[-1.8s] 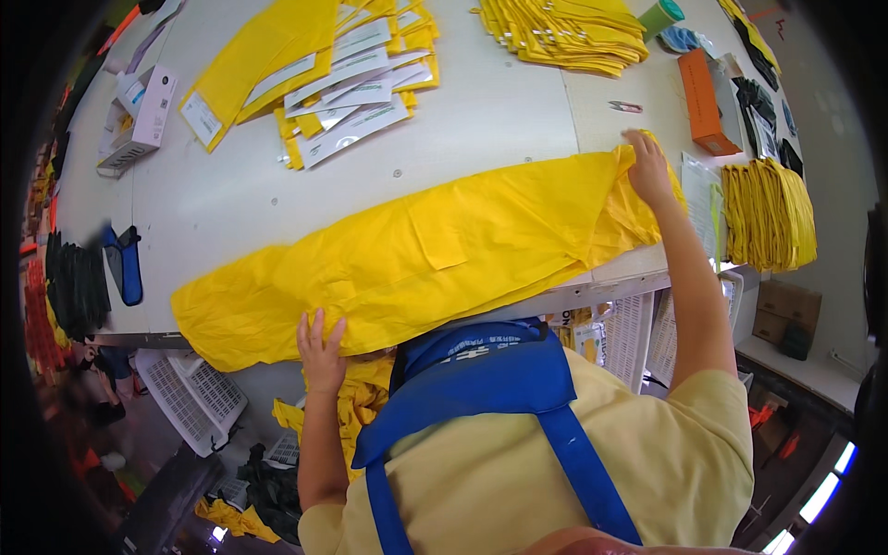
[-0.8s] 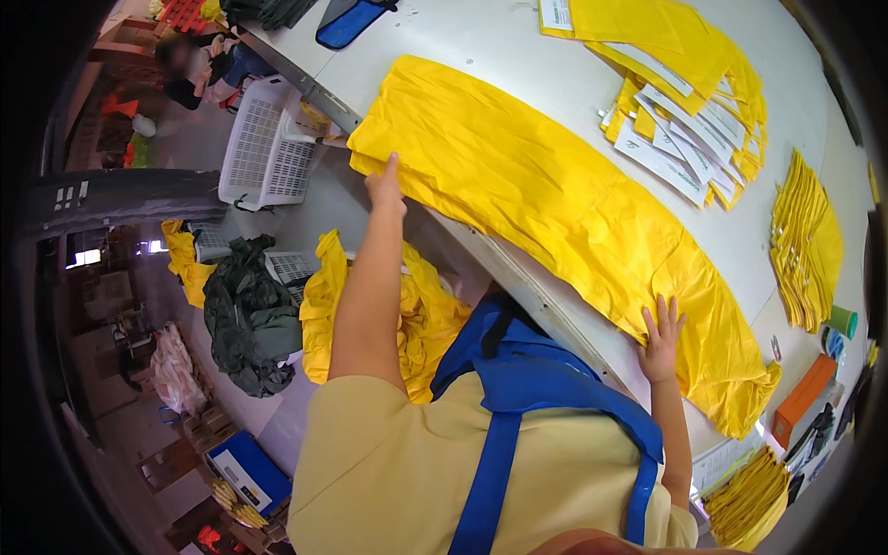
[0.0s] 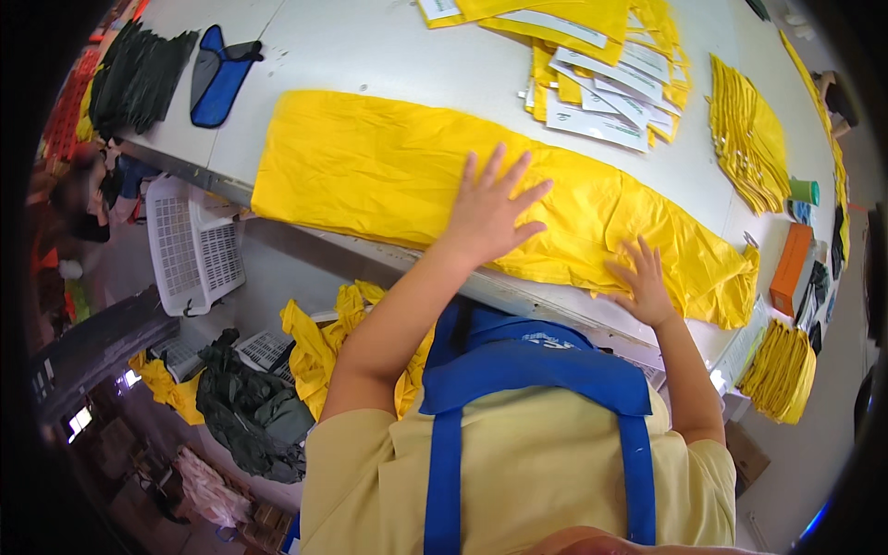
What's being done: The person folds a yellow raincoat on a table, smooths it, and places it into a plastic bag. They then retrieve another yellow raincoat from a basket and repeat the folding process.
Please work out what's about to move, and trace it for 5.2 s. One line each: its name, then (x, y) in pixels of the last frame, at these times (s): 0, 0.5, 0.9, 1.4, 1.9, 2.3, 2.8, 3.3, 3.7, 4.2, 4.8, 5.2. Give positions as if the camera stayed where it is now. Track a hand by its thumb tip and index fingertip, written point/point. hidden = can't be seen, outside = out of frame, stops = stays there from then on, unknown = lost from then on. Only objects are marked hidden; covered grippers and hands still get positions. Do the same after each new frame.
yellow raincoat: (520, 205) (508, 196) (527, 202) (552, 208) (678, 216) (696, 265) (671, 265) (655, 259) (652, 264) (659, 272) (660, 278) (681, 285)
left hand: (537, 221)/(547, 175) (428, 197)/(408, 167) (313, 199)/(301, 206) (294, 201)/(296, 198) (795, 286)/(831, 234) (687, 331)/(701, 320) (561, 304)/(552, 246) (489, 238)/(526, 213) (500, 255)/(528, 218) (609, 283)/(626, 256) (581, 216)/(584, 181) (696, 275)/(687, 223)
right hand: (621, 290)/(611, 262) (567, 236)/(582, 200) (538, 260)/(581, 210) (516, 277)/(547, 220) (531, 266)/(542, 228) (582, 335)/(570, 297) (724, 298)/(727, 295) (719, 296)/(723, 290) (725, 306)/(723, 301) (710, 289)/(733, 273) (716, 288)/(736, 282) (679, 274)/(677, 253)

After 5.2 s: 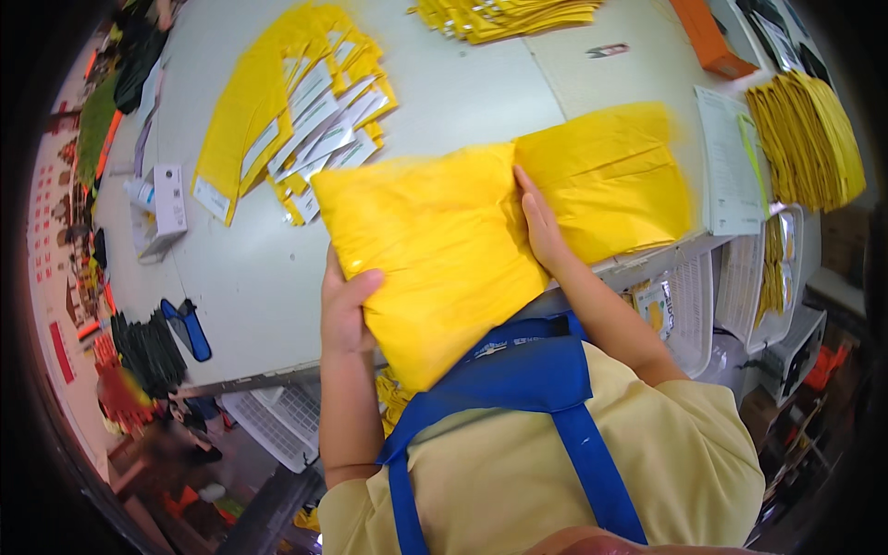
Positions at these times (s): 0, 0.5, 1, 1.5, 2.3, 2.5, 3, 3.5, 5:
yellow raincoat: (493, 229) (613, 178) (601, 181) (586, 179) (502, 187) (514, 181) (521, 215) (465, 245) (397, 240)
left hand: (382, 274)/(369, 218) (555, 210)/(533, 168) (535, 223)/(500, 205) (519, 222)/(482, 193) (483, 236)/(458, 219) (494, 225)/(484, 211) (499, 258)/(487, 236) (492, 269)/(496, 259) (408, 272)/(437, 243)
right hand: (523, 196)/(517, 171) (508, 204)/(506, 174) (541, 238)/(537, 204) (652, 169)/(660, 158) (600, 157)/(605, 144) (557, 146)/(553, 138) (559, 209)/(540, 176) (506, 292)/(490, 232) (435, 307)/(413, 224)

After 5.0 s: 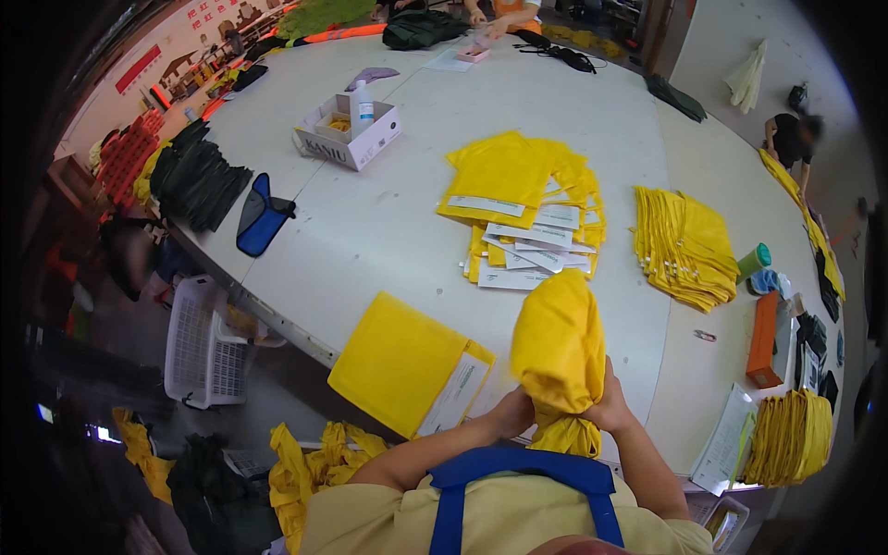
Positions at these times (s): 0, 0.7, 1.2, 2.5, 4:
yellow raincoat: (561, 354) (552, 370) (517, 349) (507, 373) (540, 409)
yellow printed packaging bag: (411, 368) (411, 368) (414, 373) (454, 309) (467, 338)
left hand: (543, 377)/(563, 376) (467, 398)/(450, 376) (429, 400)/(431, 384) (456, 369)/(429, 351) (552, 363)/(551, 354)
right hand: (565, 406)/(587, 353) (558, 406)/(568, 359) (525, 364)/(530, 338) (517, 383)/(534, 363) (517, 390)/(518, 367)

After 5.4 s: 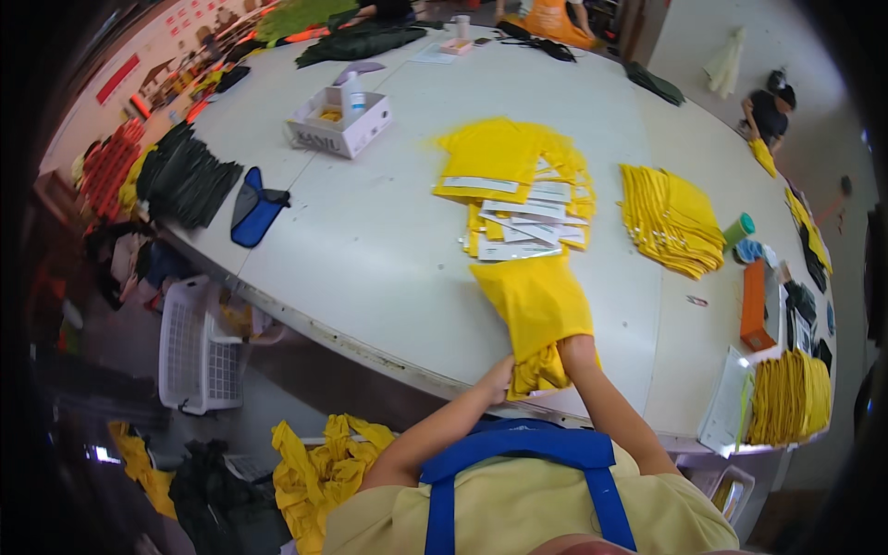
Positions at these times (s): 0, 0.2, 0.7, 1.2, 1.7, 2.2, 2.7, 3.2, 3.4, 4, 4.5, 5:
yellow raincoat: (538, 372) (539, 380) (550, 378) (529, 374) (538, 389) (531, 388) (529, 386) (531, 358) (542, 367) (563, 374) stops
yellow printed packaging bag: (536, 302) (524, 309) (546, 304) (524, 304) (531, 317) (528, 315) (539, 317) (576, 391) (579, 399) (600, 398) (601, 397) (610, 399)
left hand: (517, 350)/(536, 354) (520, 347)/(540, 351) (539, 360)/(529, 340) (517, 369)/(521, 350) (515, 387)/(508, 364) (519, 387)/(516, 367) (508, 384)/(502, 366) (531, 321)/(527, 315) (530, 342)/(530, 350) (547, 354)/(544, 346) (557, 367)/(563, 370) (551, 368)/(552, 363)
right hand: (548, 327)/(553, 305) (527, 346)/(525, 318) unknown

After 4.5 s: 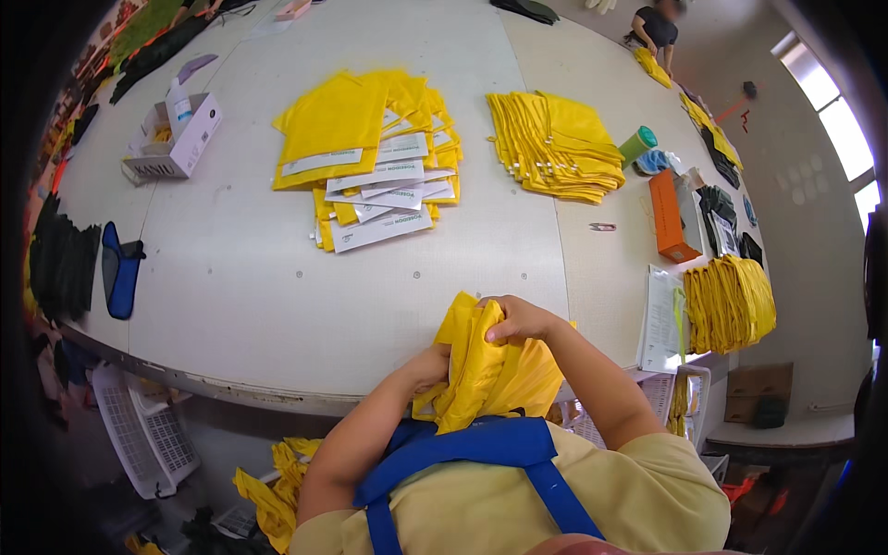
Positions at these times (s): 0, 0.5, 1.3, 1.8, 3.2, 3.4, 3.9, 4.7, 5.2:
yellow raincoat: (472, 361) (474, 359) (455, 379) (452, 381) (436, 326) (433, 320) (429, 321) hidden hidden
yellow printed packaging bag: (522, 375) (531, 373) (519, 375) (517, 364) (495, 319) (495, 316) (489, 315) (486, 329) (492, 333)
left hand: (463, 350)/(471, 348) (457, 352)/(456, 345) (432, 322)/(429, 314) (431, 324)/(428, 319) (426, 362)/(423, 359) (427, 366)/(420, 359) (420, 366)/(404, 343) (434, 332)/(430, 333) (452, 339)/(447, 338)
right hand: (486, 339)/(475, 317) (515, 333)/(491, 322) (458, 332)/(463, 317) (446, 326)/(459, 316) (441, 373)/(425, 350) (432, 365)/(430, 349) (432, 370)/(431, 354) (429, 359)/(424, 327) (445, 370)/(445, 327)

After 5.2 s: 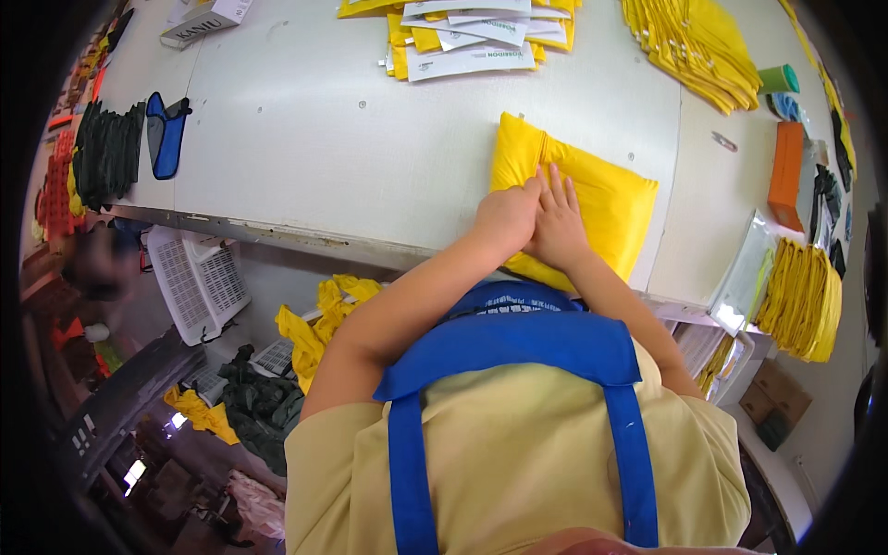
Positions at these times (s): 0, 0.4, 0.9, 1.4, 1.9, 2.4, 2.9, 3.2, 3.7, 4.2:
yellow printed packaging bag: (576, 205) (573, 203) (576, 203) (576, 203) (562, 210) (564, 217) (643, 330) (635, 415) (623, 374) hidden
left hand: (531, 201)/(525, 199) (530, 192)/(527, 188) (527, 189)/(528, 184) (513, 232)/(505, 229) (506, 266)/(496, 265) (535, 227)/(532, 180) (619, 378)/(650, 335) (599, 403)/(629, 385) (545, 340)/(551, 318) (398, 335)/(369, 327)
right hand: (514, 235)/(525, 185) (533, 258)/(533, 240) (509, 275)/(505, 267) (524, 241)/(531, 234) (534, 169)/(541, 163) (591, 207)/(615, 183) (623, 373)/(674, 359) (632, 461)/(639, 448) (632, 417)/(625, 415) (586, 333)/(587, 319)

